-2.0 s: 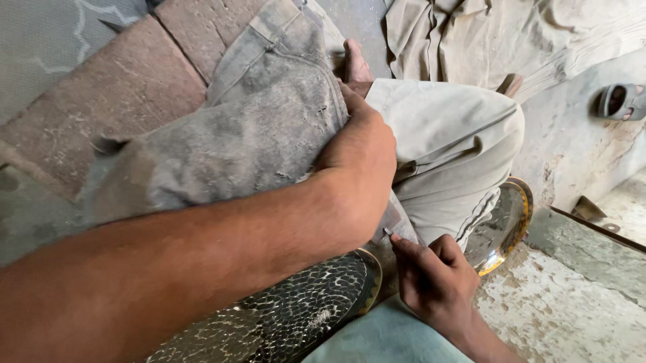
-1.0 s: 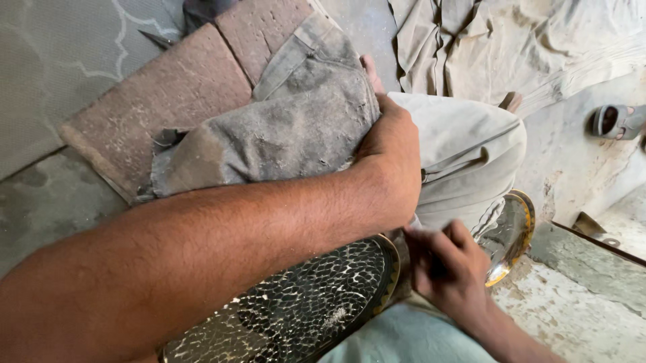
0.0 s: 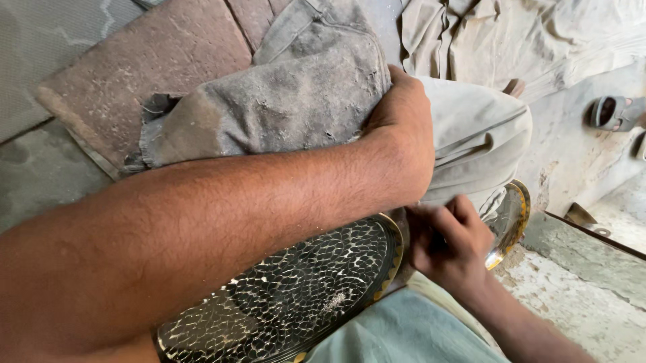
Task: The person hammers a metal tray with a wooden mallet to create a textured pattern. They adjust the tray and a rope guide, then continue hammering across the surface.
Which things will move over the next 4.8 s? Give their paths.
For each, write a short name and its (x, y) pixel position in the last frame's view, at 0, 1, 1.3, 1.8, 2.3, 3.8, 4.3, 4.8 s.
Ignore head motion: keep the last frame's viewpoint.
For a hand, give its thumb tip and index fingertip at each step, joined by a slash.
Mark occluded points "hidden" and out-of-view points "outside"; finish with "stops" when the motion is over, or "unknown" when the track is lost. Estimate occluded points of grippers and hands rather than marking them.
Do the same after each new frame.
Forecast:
left hand: (362, 180)/(384, 135) (338, 191)/(359, 152) (325, 195)/(346, 157) (299, 202)/(328, 148) (299, 196)/(324, 153) (276, 215)/(311, 166) (265, 210)/(299, 159) (249, 214)/(287, 163)
right hand: (421, 227)/(417, 213) (402, 242)/(395, 229) (390, 247)/(384, 239) (379, 252)/(374, 243) (370, 252)/(362, 243) (364, 258)/(357, 249) (349, 251)/(338, 242) (337, 253)/(326, 250)

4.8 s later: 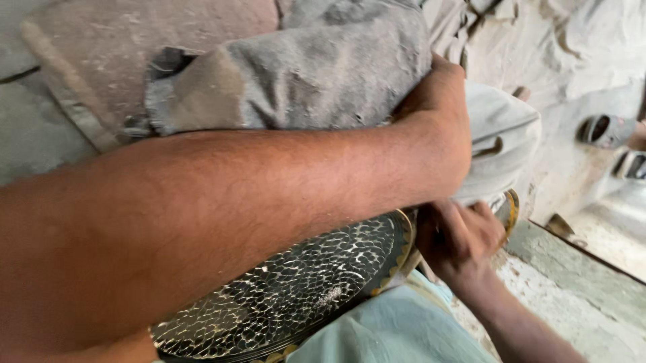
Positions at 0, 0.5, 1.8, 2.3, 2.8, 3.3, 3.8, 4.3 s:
small metal chisel: hidden hidden hidden (447, 221) (474, 198) (450, 207) (402, 214) (395, 220)
flat reddish sharpening stone: hidden hidden hidden hidden (434, 187) (413, 193) stops
left hand: (377, 166)/(404, 127) (380, 164)/(408, 125) (373, 167)/(401, 131) (365, 172)/(392, 138) (385, 175)/(411, 138) (399, 149)/(391, 138) (386, 163)/(384, 147) (369, 172)/(375, 144)
right hand: (428, 209)/(425, 204) (425, 214)/(416, 205) (419, 209)/(413, 202) (417, 224)/(444, 191) (446, 210)/(449, 179) (456, 222)/(445, 189) (410, 242)/(417, 215) (405, 240)/(406, 220)

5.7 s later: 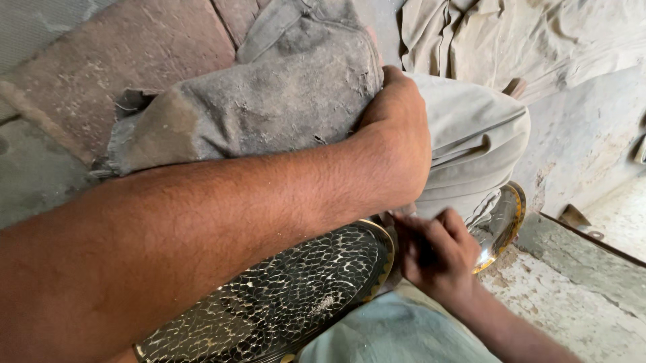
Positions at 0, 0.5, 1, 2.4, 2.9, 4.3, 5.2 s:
rope guide: hidden hidden hidden hidden hidden (334, 316) (310, 332)
flat reddish sharpening stone: (401, 211) (399, 217) (403, 206) hidden (407, 210) (338, 164) (284, 65)
left hand: (366, 188)/(383, 149) (364, 191)/(383, 143) (370, 184)/(391, 145) (365, 156)/(373, 141) (367, 149)/(369, 144) outside outside
right hand: (409, 238)/(405, 218) (407, 234)/(401, 218) (409, 230)/(406, 216) (401, 227)/(399, 218) (399, 229)/(394, 219) (392, 329)/(432, 286) unknown

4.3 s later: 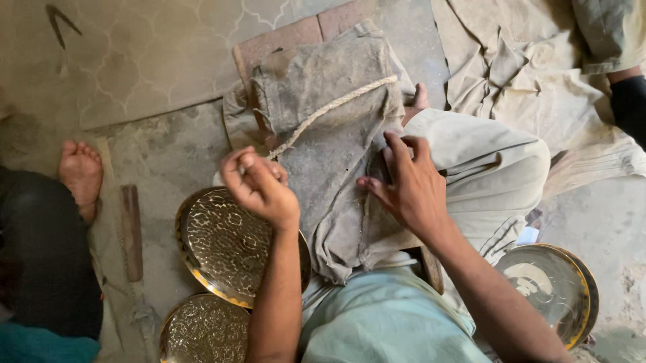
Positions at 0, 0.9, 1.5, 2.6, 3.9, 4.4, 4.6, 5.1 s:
large patterned brass tray: (237, 247) (237, 247) (237, 247) (382, 129) (433, 142) (369, 128) stops
wooden mallet stick: (431, 270) (431, 270) (431, 270) (431, 270) (431, 270) (431, 270) (431, 270) (554, 187)
rope guide: (328, 107) (324, 111) (337, 97) hidden (354, 82) hidden hidden hidden
small metal chisel: hidden hidden (304, 200) (465, 88) (544, 191) hidden hidden hidden
flat reddish sharpening stone: (380, 166) (359, 82) (344, 18) stops
left hand: (248, 158)/(251, 151) (274, 155)/(273, 150) (243, 153)/(258, 143) (300, 159)/(297, 151) (299, 83)/(289, 76) (293, 132)/(306, 118) (287, 140)/(305, 124) (289, 145)/(308, 128)

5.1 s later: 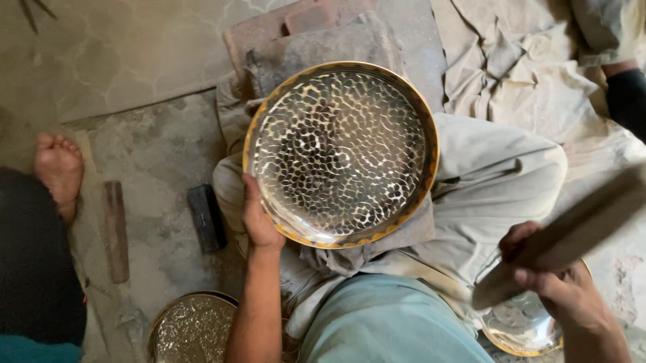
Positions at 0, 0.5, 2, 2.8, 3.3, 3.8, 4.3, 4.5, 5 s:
large patterned brass tray: (340, 154) (347, 152) (343, 147) (358, 138) (356, 139) (344, 139) (485, 67) (377, 144) (350, 136)
wooden mallet stick: (565, 237) (385, 236) (414, 132) (355, 221) (322, 173) (477, 224) (513, 219) (487, 223) (452, 237)
rope guide: hidden (274, 100) (274, 100) (274, 100) (274, 100) (274, 100) (274, 100) (274, 100) (278, 74)
left hand: (241, 177)/(269, 153) (256, 174)/(282, 161) (270, 209)/(284, 189) (273, 197)/(285, 192) (268, 201)/(285, 195) (268, 199)/(279, 159) (351, 183)/(350, 107) (291, 183)/(294, 178) (236, 116)/(222, 91)
right hand: (518, 276)/(508, 232) (400, 263)/(378, 210) (438, 189)/(441, 140) (393, 260)/(357, 212) (375, 204)/(343, 162) (479, 260)/(487, 201) (511, 208)/(537, 172) (485, 203)/(499, 172) (429, 86)/(437, 75)

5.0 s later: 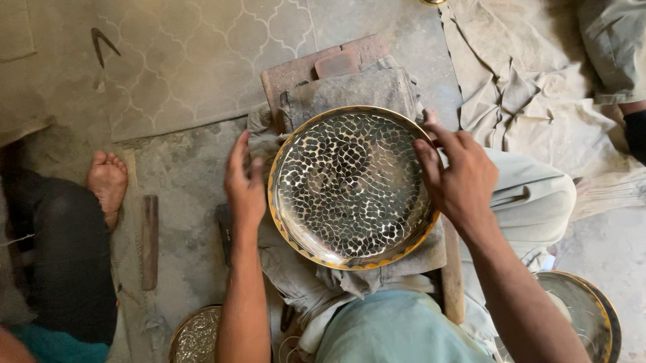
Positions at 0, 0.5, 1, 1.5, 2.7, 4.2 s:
large patterned brass tray: (355, 188) (353, 184) (373, 181) (367, 181) (363, 173) (363, 174)
wooden mallet stick: (453, 274) (453, 274) (453, 274) (453, 274) (453, 274) (464, 243)
rope guide: (298, 121) (306, 91) (292, 144) (329, 140) (375, 155) (375, 155)
left hand: (261, 161)/(250, 140) (278, 95)/(277, 87) (227, 211)/(223, 208) (310, 194)/(303, 189) (276, 218)/(266, 203) (355, 205)/(354, 205)
right hand: (427, 145)/(435, 135) (422, 146)/(428, 144) (449, 160)/(453, 160) (443, 159)/(448, 158) (443, 178)/(457, 169) (463, 272)/(479, 229)

